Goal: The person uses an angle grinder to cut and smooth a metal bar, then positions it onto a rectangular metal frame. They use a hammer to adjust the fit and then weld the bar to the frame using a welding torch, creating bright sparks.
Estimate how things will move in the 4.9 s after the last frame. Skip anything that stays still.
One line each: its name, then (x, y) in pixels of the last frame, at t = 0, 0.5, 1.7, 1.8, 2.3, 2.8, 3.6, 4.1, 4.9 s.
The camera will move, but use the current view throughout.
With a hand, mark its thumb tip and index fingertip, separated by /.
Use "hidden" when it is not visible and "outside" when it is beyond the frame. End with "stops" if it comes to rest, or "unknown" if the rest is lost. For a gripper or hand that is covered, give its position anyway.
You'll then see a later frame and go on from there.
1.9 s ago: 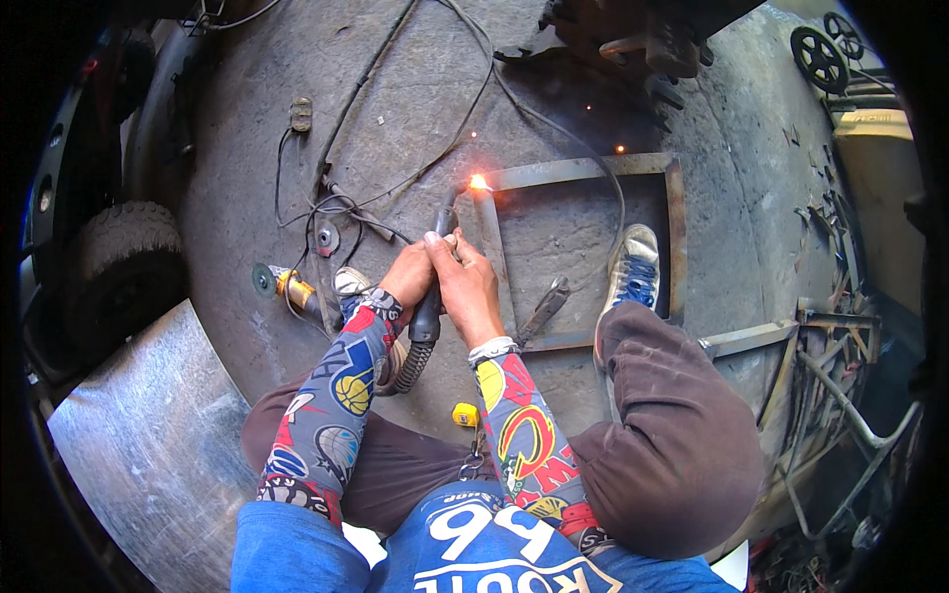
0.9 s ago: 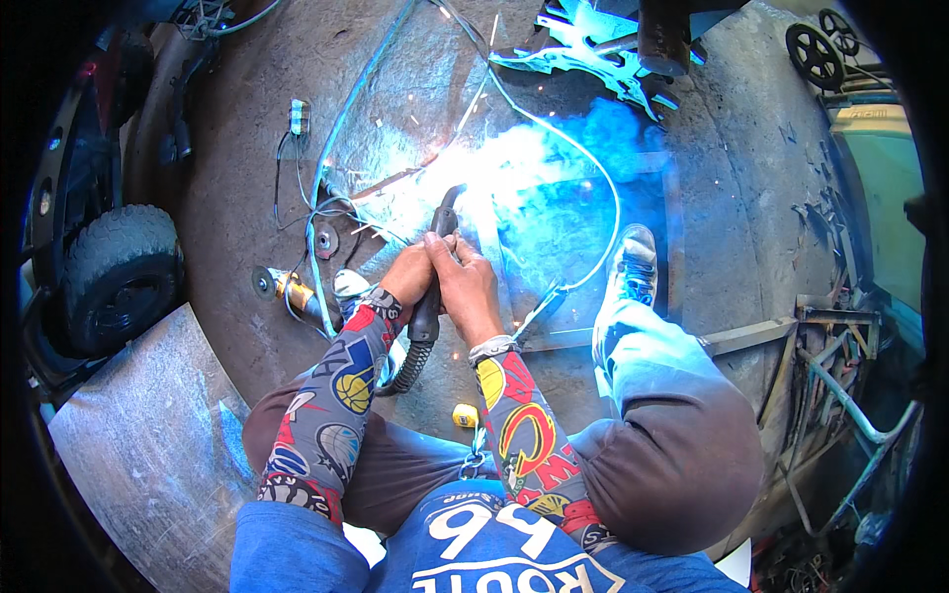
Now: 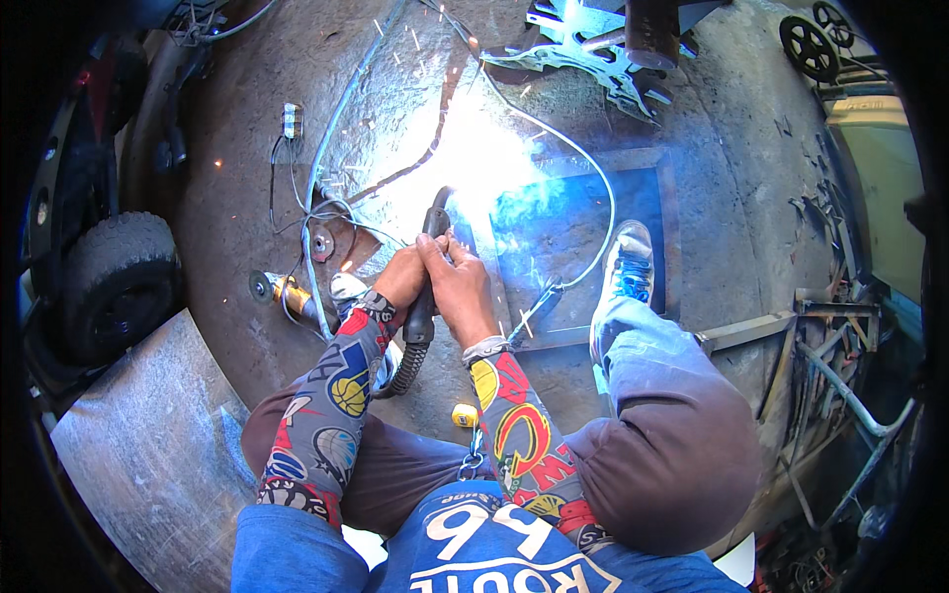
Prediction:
black welding torch: (430, 249) (430, 248) (431, 248) (430, 248) (429, 246) (429, 246) (269, 368) (225, 340) (566, 288)
left hand: (443, 237)/(453, 254) (439, 234)/(453, 253) (441, 234)/(452, 253) (441, 234)/(453, 252) (439, 233)/(453, 249) (439, 233)/(451, 252) (282, 402)/(287, 312) (178, 331)/(217, 299) (587, 308)/(583, 308)
right hand: (422, 236)/(447, 234) (423, 237)/(447, 234) (424, 235)/(443, 236) (424, 237)/(444, 238) (421, 236)/(445, 232) (421, 236)/(445, 235) (285, 450)/(272, 312) (379, 515)/(361, 401) (602, 283)/(599, 199)

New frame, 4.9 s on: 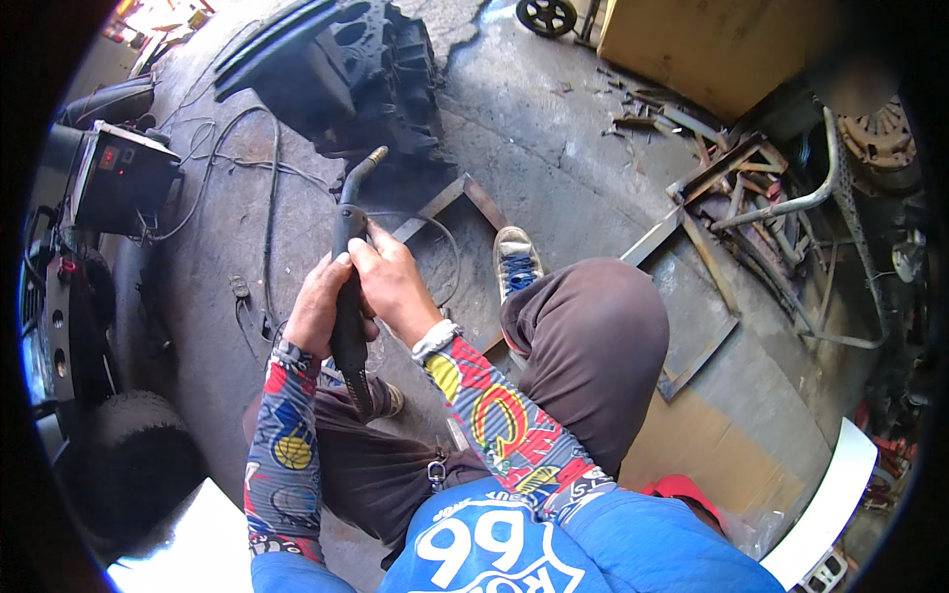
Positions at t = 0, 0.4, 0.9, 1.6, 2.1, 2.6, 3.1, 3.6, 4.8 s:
black welding torch: (348, 259) (405, 216) (431, 222) (432, 227) (432, 228) (431, 226) (430, 226) (429, 228) (433, 210)
left hand: (346, 255)/(364, 265) (407, 207)/(416, 221) (435, 227)/(435, 236) (429, 225)/(437, 242) (432, 225)/(440, 242) (431, 228)/(439, 243) (430, 229)/(435, 243) (428, 231)/(432, 243) (438, 198)/(443, 215)
right hand: (357, 244)/(360, 217) (426, 193)/(422, 193) (446, 205)/(443, 215) (434, 206)/(443, 224) (436, 209)/(440, 226) (436, 207)/(442, 227) (433, 207)/(437, 227) (432, 207)/(439, 225) (429, 197)/(447, 212)

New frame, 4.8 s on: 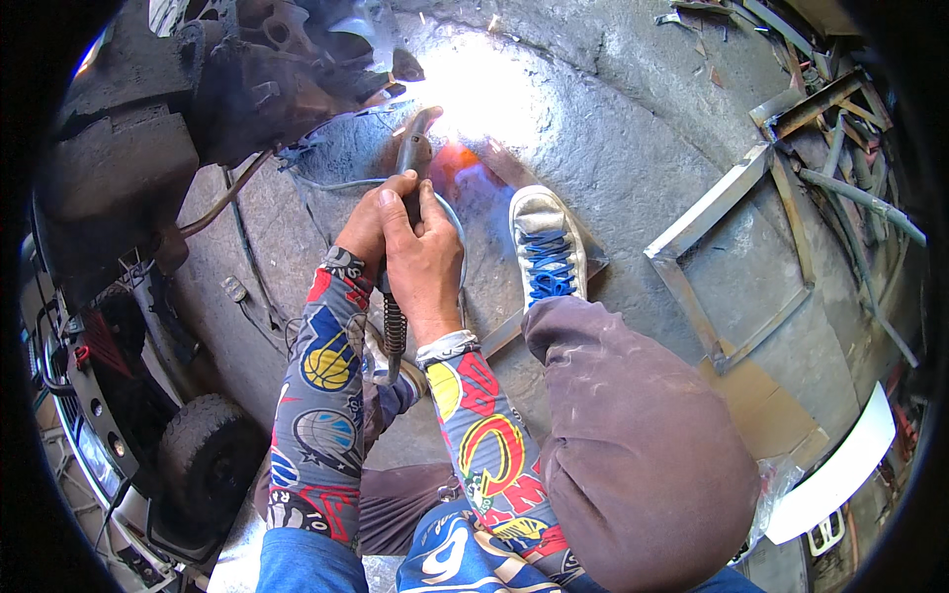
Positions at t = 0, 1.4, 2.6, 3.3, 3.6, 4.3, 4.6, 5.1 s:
left hand: (411, 169)/(426, 189) (428, 202)/(423, 191) unknown
right hand: (387, 191)/(430, 186) (399, 172)/(420, 169) (379, 185)/(439, 183) stops

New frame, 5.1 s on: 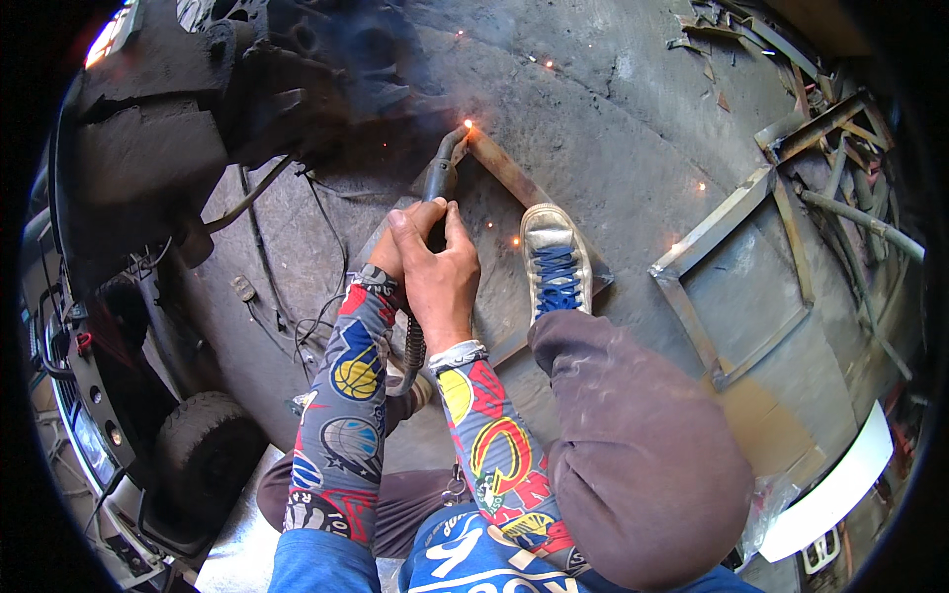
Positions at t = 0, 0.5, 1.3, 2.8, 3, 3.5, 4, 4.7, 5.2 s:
right hand: (394, 215)/(455, 206) (399, 215)/(456, 209) (398, 215)/(451, 211) (392, 222)/(450, 212) (388, 218)/(449, 210) (389, 217)/(447, 210) (392, 215)/(444, 214) (420, 226)/(441, 219) (413, 230)/(452, 223)

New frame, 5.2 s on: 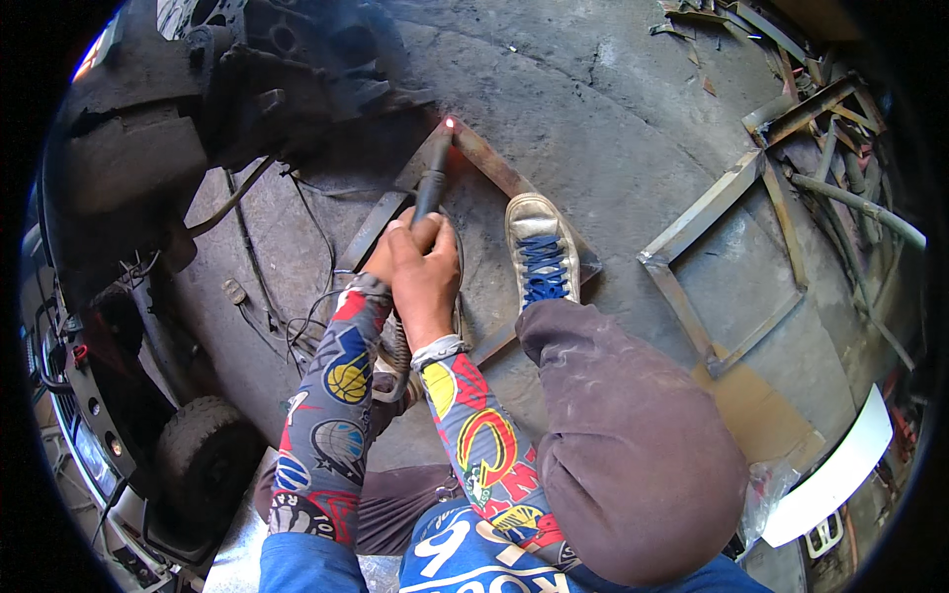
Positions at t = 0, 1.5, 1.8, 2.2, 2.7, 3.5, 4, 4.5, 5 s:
left hand: (453, 238)/(441, 219) (433, 245)/(435, 224) (427, 242)/(427, 222) (426, 239)/(433, 225) (419, 236)/(425, 219) (427, 249)/(425, 233) (415, 235)/(424, 230) (417, 253)/(418, 224) (415, 250)/(419, 225)
right hand: (396, 224)/(436, 216) (381, 224)/(434, 212) stops

